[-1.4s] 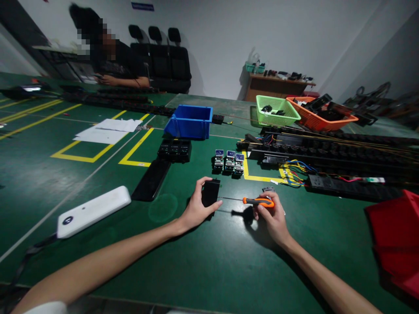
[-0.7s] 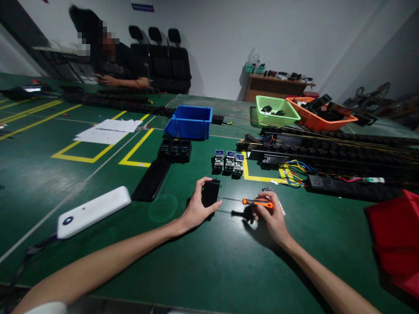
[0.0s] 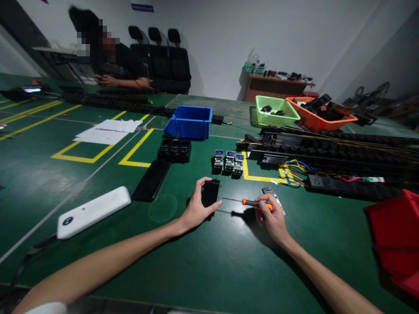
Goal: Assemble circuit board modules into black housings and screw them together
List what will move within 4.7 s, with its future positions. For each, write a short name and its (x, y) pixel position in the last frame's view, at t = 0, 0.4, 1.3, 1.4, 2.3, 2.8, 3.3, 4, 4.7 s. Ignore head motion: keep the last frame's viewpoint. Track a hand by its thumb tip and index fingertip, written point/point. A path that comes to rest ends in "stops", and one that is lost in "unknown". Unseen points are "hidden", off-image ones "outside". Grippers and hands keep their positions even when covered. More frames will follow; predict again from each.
left hand: (219, 202)/(210, 180) (219, 202)/(210, 180) (219, 202)/(211, 180) (219, 201)/(211, 180) (219, 201)/(211, 180) (219, 202)/(210, 181) (222, 205)/(211, 181) (215, 202)/(219, 186) (215, 194)/(215, 173)

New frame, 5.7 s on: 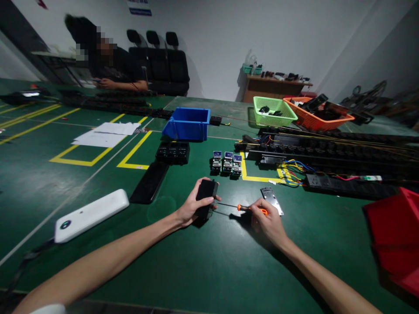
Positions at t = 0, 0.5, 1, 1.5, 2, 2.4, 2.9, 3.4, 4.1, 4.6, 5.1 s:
right hand: (251, 206)/(252, 212) (249, 211)/(249, 209) (251, 207)/(250, 211) (250, 210)/(251, 206) (249, 209)/(251, 207) (250, 210)/(252, 203) (250, 209)/(253, 207) (250, 208)/(253, 208) (251, 206)/(253, 210) (258, 202)/(259, 208) (255, 207)/(253, 205)

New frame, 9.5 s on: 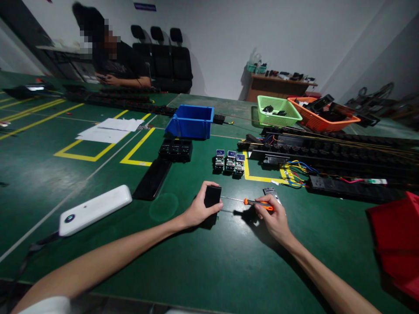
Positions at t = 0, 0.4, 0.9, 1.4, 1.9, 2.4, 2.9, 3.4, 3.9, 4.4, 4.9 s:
black housing with circuit module: (212, 199) (212, 199) (212, 199) (211, 200) (211, 200) (211, 200) (211, 199) (211, 198) (207, 193) (202, 190) (195, 185)
left hand: (223, 205)/(217, 189) (222, 205)/(217, 188) (223, 204)/(217, 189) (222, 204)/(217, 189) (222, 204)/(217, 189) (222, 206)/(217, 190) (222, 205)/(217, 189) (222, 206)/(216, 190) (217, 200)/(216, 185) (203, 192)/(217, 194) (195, 220)/(212, 216)
right hand: (256, 204)/(257, 204) (255, 207)/(259, 206) (258, 201)/(255, 200) (255, 207)/(256, 205) (255, 205)/(256, 196) (256, 204)/(256, 202) (257, 205)/(260, 199) (258, 202)/(259, 202) (266, 200)/(265, 204) stops

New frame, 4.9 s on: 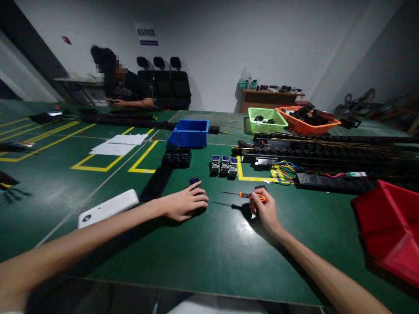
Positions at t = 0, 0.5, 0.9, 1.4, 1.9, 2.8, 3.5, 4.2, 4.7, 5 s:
orange-handled screwdriver: (248, 195) (248, 195) (248, 195) (248, 195) (248, 195) (248, 195) (248, 195) (248, 196) (236, 204) (230, 219)
black housing with circuit module: (194, 188) (194, 192) (194, 192) (194, 192) (194, 192) (193, 195) (174, 171) (181, 163) stops
empty black housing: (186, 158) (186, 158) (188, 158) (198, 160) (204, 159) (207, 163) stops
empty black housing: (177, 158) (177, 158) (179, 158) (189, 161) (197, 162) stops
empty black housing: (169, 157) (169, 157) (174, 161) (181, 165) (187, 166) (190, 162) stops
left hand: (194, 213)/(209, 209) (177, 160)/(173, 143) (184, 168)/(183, 150) (193, 170)/(193, 152) (202, 167)/(203, 155) (196, 207)/(203, 188) (178, 182)/(180, 167) (185, 172)/(187, 159) (213, 204)/(222, 194) (221, 216)/(228, 212)
right hand: (253, 193)/(254, 197) (253, 193)/(253, 197) (253, 193)/(253, 196) (252, 193)/(253, 196) (252, 192)/(253, 196) (251, 192)/(252, 196) (251, 193)/(253, 196) (251, 193)/(252, 196) (237, 210)/(236, 206) (228, 224)/(225, 216)

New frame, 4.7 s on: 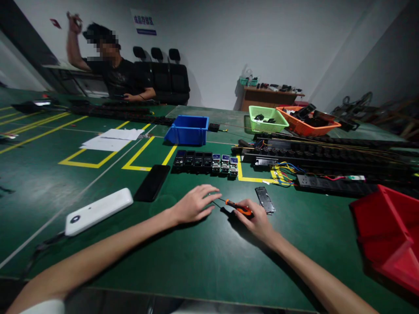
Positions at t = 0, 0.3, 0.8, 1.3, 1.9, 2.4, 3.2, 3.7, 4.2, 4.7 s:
orange-handled screwdriver: (236, 206) (230, 222) (209, 218) stops
empty black housing: (207, 162) (207, 162) (207, 162) (206, 162) (207, 161) (209, 157) (216, 175) (219, 189) (217, 192) (216, 192)
left hand: (213, 207)/(222, 196) (220, 219)/(227, 215) (205, 214)/(214, 212) (202, 215)/(213, 211) (200, 215)/(212, 211) (201, 214)/(212, 210) (205, 204)/(205, 184) (216, 209)/(214, 173) (216, 209)/(217, 177) (215, 207)/(216, 177)
right hand: (237, 213)/(237, 209) (228, 228)/(225, 219) (234, 204)/(229, 195) (211, 170)/(211, 155) (209, 171)/(208, 156) (211, 168)/(209, 151) (219, 192)/(215, 169) (220, 206)/(217, 182) (219, 209)/(217, 186) (222, 207)/(217, 184)

